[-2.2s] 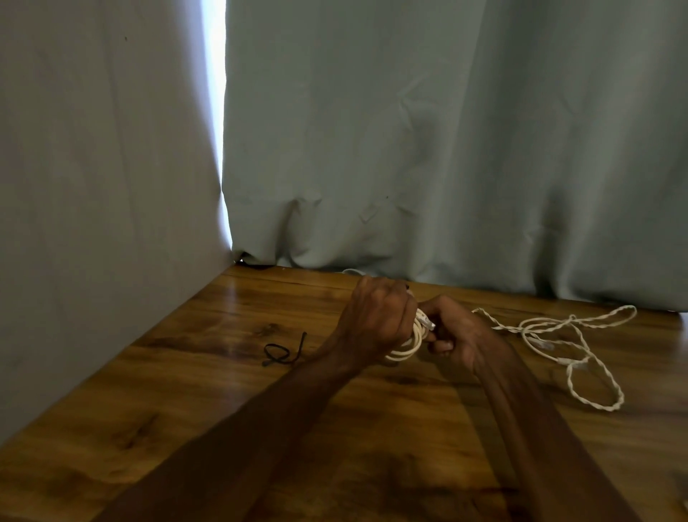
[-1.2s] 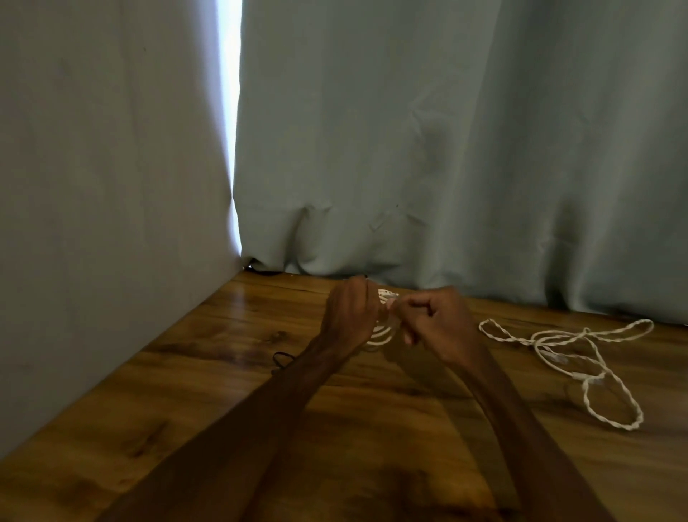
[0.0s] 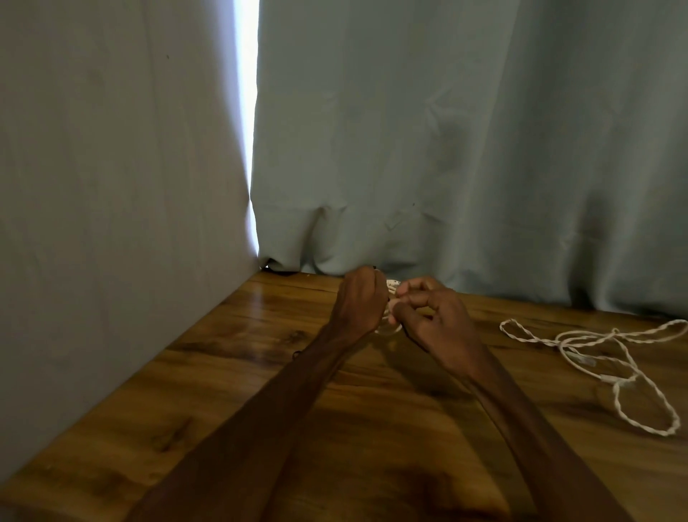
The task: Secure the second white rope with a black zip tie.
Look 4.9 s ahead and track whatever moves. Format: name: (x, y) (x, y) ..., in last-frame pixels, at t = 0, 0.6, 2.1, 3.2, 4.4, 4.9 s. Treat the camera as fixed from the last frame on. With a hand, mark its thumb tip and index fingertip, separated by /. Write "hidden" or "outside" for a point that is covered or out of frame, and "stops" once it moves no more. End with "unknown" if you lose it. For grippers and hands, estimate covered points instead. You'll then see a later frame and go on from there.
coiled white rope: (390, 307) (408, 334) (444, 347) (403, 307) (419, 337) (426, 337)
black zip tie: (375, 269) (414, 298) (442, 303) hidden (425, 305) (435, 303)
left hand: (380, 289)/(379, 284) (404, 292)/(401, 309) (430, 299)/(430, 303) (397, 303)/(382, 283) (421, 293)/(426, 315) (429, 300)/(444, 311)
right hand: (393, 305)/(387, 322) (419, 296)/(417, 280) (452, 333)/(440, 331) (397, 328)/(382, 335) (429, 300)/(434, 285) (440, 293)/(439, 286)

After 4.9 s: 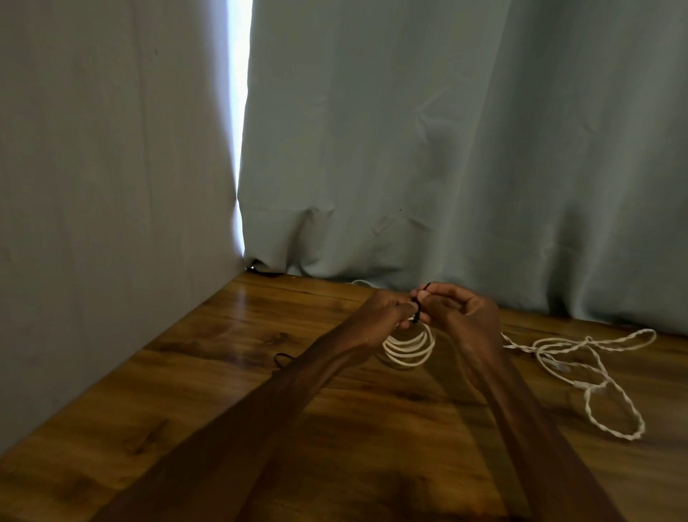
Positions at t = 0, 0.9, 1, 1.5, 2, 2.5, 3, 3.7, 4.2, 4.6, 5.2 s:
coiled white rope: (409, 341) (409, 334) (406, 333) (406, 337) (405, 338) (405, 338) (405, 336) (408, 351) (418, 354) (425, 362) (415, 361)
black zip tie: (418, 308) (421, 303) (419, 302) (415, 309) (413, 312) (415, 314) (420, 322) (424, 321) (428, 318) (435, 327) (418, 325)
left hand: (412, 305)/(427, 316) (413, 296)/(412, 302) (410, 297)/(408, 301) (410, 299)/(409, 304) (410, 302)/(411, 303) (417, 302)/(414, 305) (417, 308)/(418, 314) (419, 311)/(415, 323) (426, 332)/(421, 345) (433, 340)/(423, 351) (423, 342)/(411, 351)
right hand: (423, 298)/(423, 291) (430, 294)/(433, 285) (430, 294)/(434, 286) (428, 296)/(426, 289) (421, 304)/(419, 298) (425, 306)/(422, 302) (427, 313)/(422, 306) (444, 308)/(438, 306) (440, 296)/(437, 298) (447, 302)/(440, 304) (430, 300)/(426, 303)

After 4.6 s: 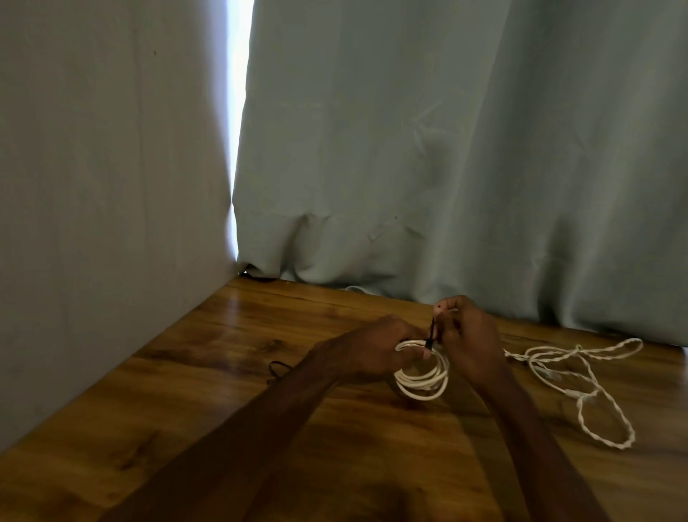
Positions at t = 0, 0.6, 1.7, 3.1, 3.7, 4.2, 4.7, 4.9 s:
coiled white rope: (421, 370) (411, 369) (414, 338) (409, 332) (410, 331) (409, 330) (409, 335) (411, 339)
black zip tie: (431, 335) (414, 333) (432, 308) (433, 304) (434, 303) (432, 300) (432, 305) (434, 310)
left hand: (430, 348)/(419, 359) (419, 350)/(407, 359) (427, 316)/(428, 327) (423, 313)/(426, 318) (425, 315)/(424, 301) (424, 313)/(424, 300) (425, 318)/(426, 304) (428, 322)/(429, 309)
right hand: (443, 311)/(436, 312) (427, 309)/(422, 311) (450, 292)/(445, 292) (452, 290)/(448, 290) (452, 289)/(448, 287) (453, 293)/(445, 288) (444, 313)/(440, 295) (443, 318)/(442, 302)

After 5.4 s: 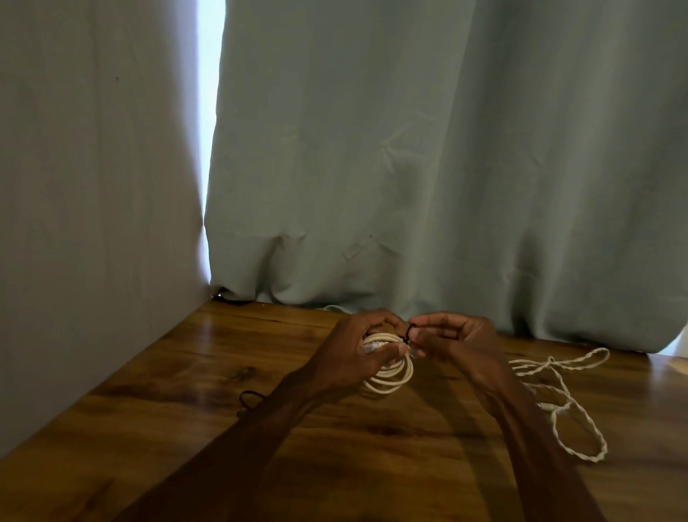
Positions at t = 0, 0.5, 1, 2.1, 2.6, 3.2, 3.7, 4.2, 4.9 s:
right hand: (416, 341)/(416, 325) (414, 339)/(414, 324) (408, 331)/(408, 318) (409, 339)/(407, 324) (412, 331)/(411, 322) (410, 330)/(411, 320) (408, 333)/(410, 322) (408, 334)/(407, 326) (406, 342)/(404, 336)

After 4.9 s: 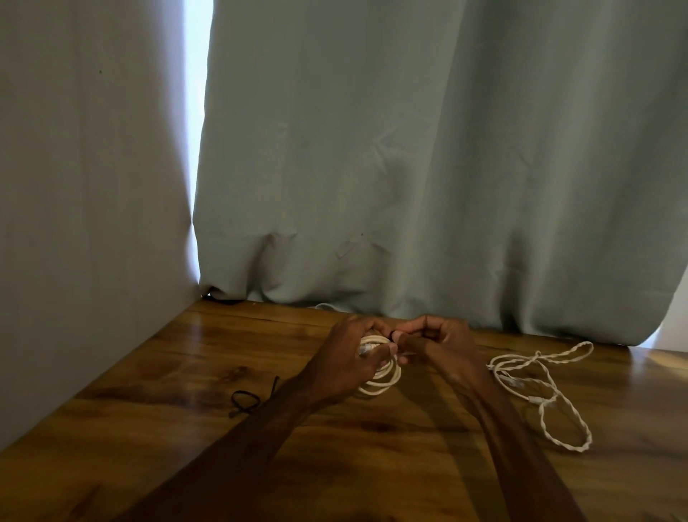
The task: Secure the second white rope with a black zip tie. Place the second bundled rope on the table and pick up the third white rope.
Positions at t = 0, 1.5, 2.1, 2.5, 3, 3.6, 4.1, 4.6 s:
coiled white rope: (378, 365) (371, 360) (383, 361) (485, 409) (687, 477) outside stops
black zip tie: (392, 336) (387, 335) (394, 329) (487, 380) outside hidden hidden outside
twisted white rope: (532, 379) (532, 379) (532, 379) (532, 379) (532, 379) (532, 379) (532, 379) (485, 378)
left hand: (394, 345)/(392, 333) (386, 342)/(384, 332) (399, 342)/(392, 332) (472, 375)/(475, 376) (516, 463)/(518, 463) (496, 438)/(499, 441) (424, 391)/(423, 395) (411, 388)/(412, 389)
right hand: (398, 340)/(397, 334) (392, 328)/(383, 336) (402, 348)/(402, 343) (507, 403)/(507, 384) outside outside (581, 402)/(578, 404) (490, 392)/(503, 396)

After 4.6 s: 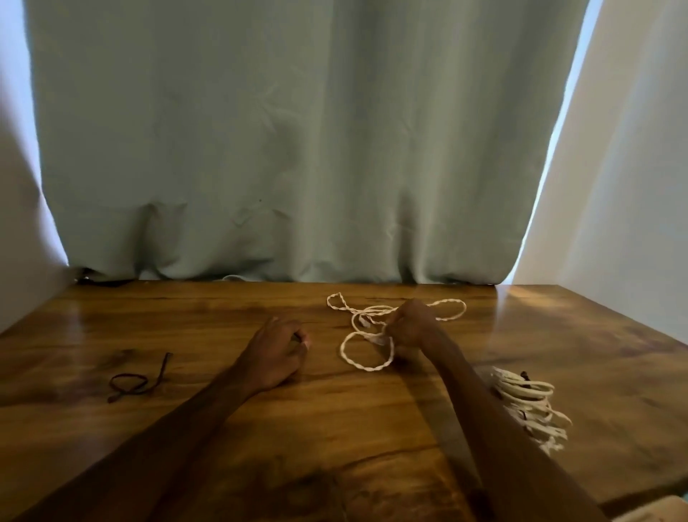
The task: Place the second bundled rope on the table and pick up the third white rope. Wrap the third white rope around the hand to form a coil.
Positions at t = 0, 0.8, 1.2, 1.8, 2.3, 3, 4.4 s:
twisted white rope: (373, 325) (323, 341) (317, 328) (316, 327) (328, 318) (336, 304) (330, 321)
left hand: (309, 344)/(310, 345) (284, 331)/(281, 329) (255, 297)/(260, 300) (267, 309)/(260, 301) (298, 324)/(298, 324) (282, 315)/(292, 305) (266, 279)/(267, 260)
right hand: (378, 336)/(389, 338) (335, 345)/(328, 347) (364, 349)/(350, 335) (345, 329)/(347, 337) (365, 312)/(355, 327) (367, 300)/(356, 293) (348, 350)/(345, 303)

